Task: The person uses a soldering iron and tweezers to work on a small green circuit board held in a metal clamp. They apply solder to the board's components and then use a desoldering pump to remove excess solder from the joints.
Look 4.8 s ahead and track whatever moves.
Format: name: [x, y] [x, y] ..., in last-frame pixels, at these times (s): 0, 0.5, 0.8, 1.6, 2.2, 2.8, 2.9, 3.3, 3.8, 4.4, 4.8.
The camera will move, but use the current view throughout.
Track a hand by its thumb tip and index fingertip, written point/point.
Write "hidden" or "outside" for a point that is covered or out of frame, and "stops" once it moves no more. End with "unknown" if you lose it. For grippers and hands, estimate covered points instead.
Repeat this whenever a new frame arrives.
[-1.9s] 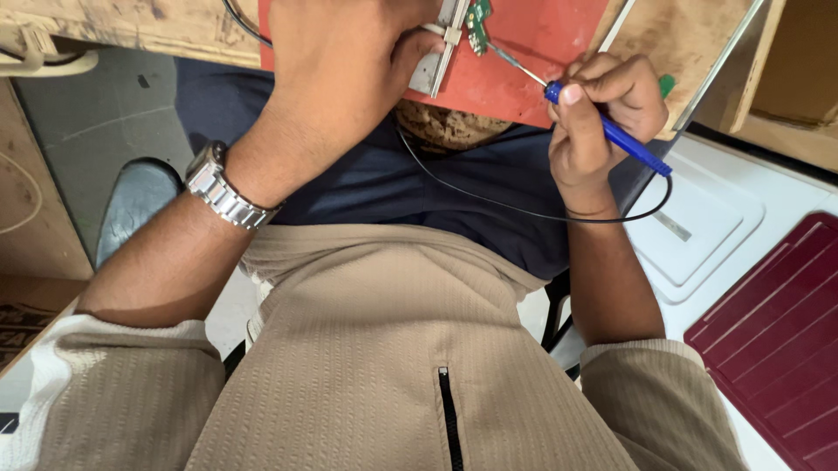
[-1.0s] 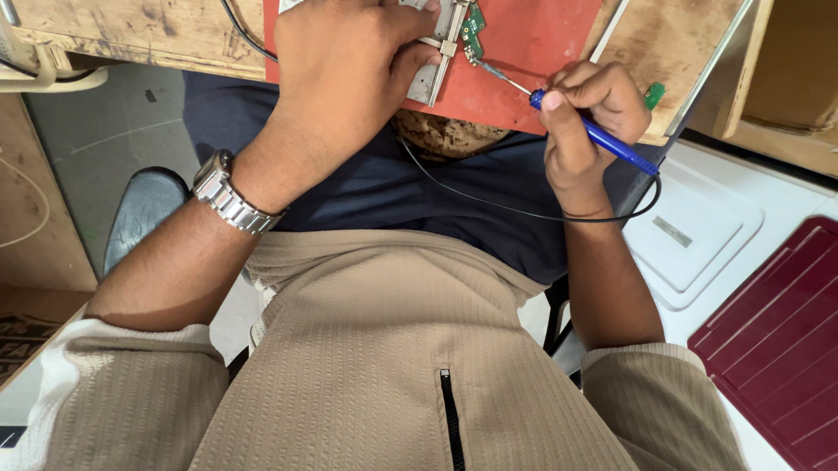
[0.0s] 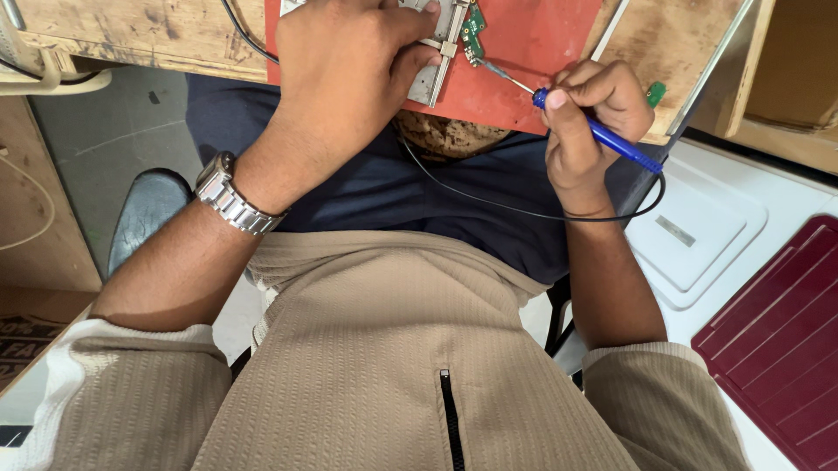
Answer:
blue soldering iron: [580, 122] [581, 123] [580, 125] [601, 81] hidden hidden outside outside hidden hidden hidden
left hand: [428, 56]/[424, 32] [429, 56]/[424, 35] [427, 58]/[422, 38] [417, 62]/[424, 26] [430, 77]/[443, 60] [432, 73]/[444, 55] [431, 75]/[443, 57] [436, 93]/[450, 69] [434, 111]/[444, 94] [423, 60]/[440, 64] outside/[429, 18]
right hand: [560, 87]/[581, 109] [559, 88]/[579, 110] [560, 89]/[580, 111] [573, 78]/[603, 56] unknown

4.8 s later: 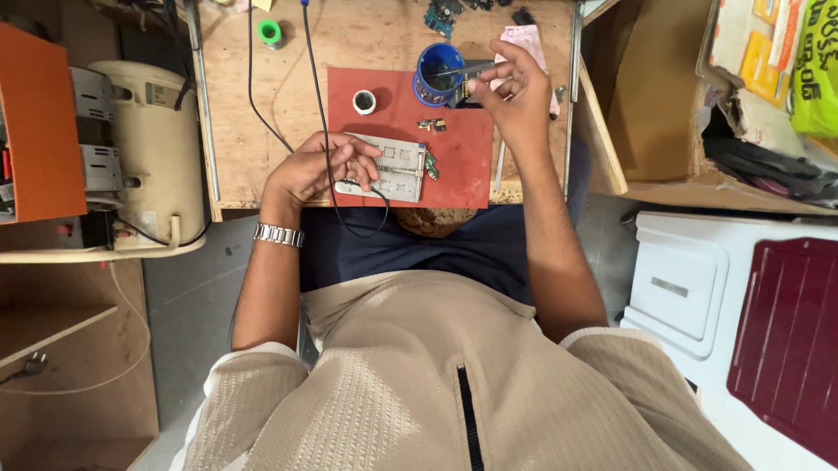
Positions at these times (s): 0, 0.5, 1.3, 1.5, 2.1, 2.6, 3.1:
metal tweezers: [467, 69] [441, 58] hidden hidden hidden hidden hidden
round blue container: [439, 73] [418, 59] hidden hidden [388, 62] [388, 62] hidden
left hand: [348, 149]/[374, 158] [360, 147]/[380, 134] [328, 100]/[325, 80] [331, 95]/[317, 96] [328, 104]/[317, 78] [320, 104]/[290, 62] [348, 172]/[344, 174]
right hand: [467, 86]/[490, 40] [403, 82]/[423, 33] [469, 201]/[482, 164] [467, 212]/[475, 174] [465, 208]/[470, 171] [389, 210]/[380, 146] [447, 162]/[445, 147]

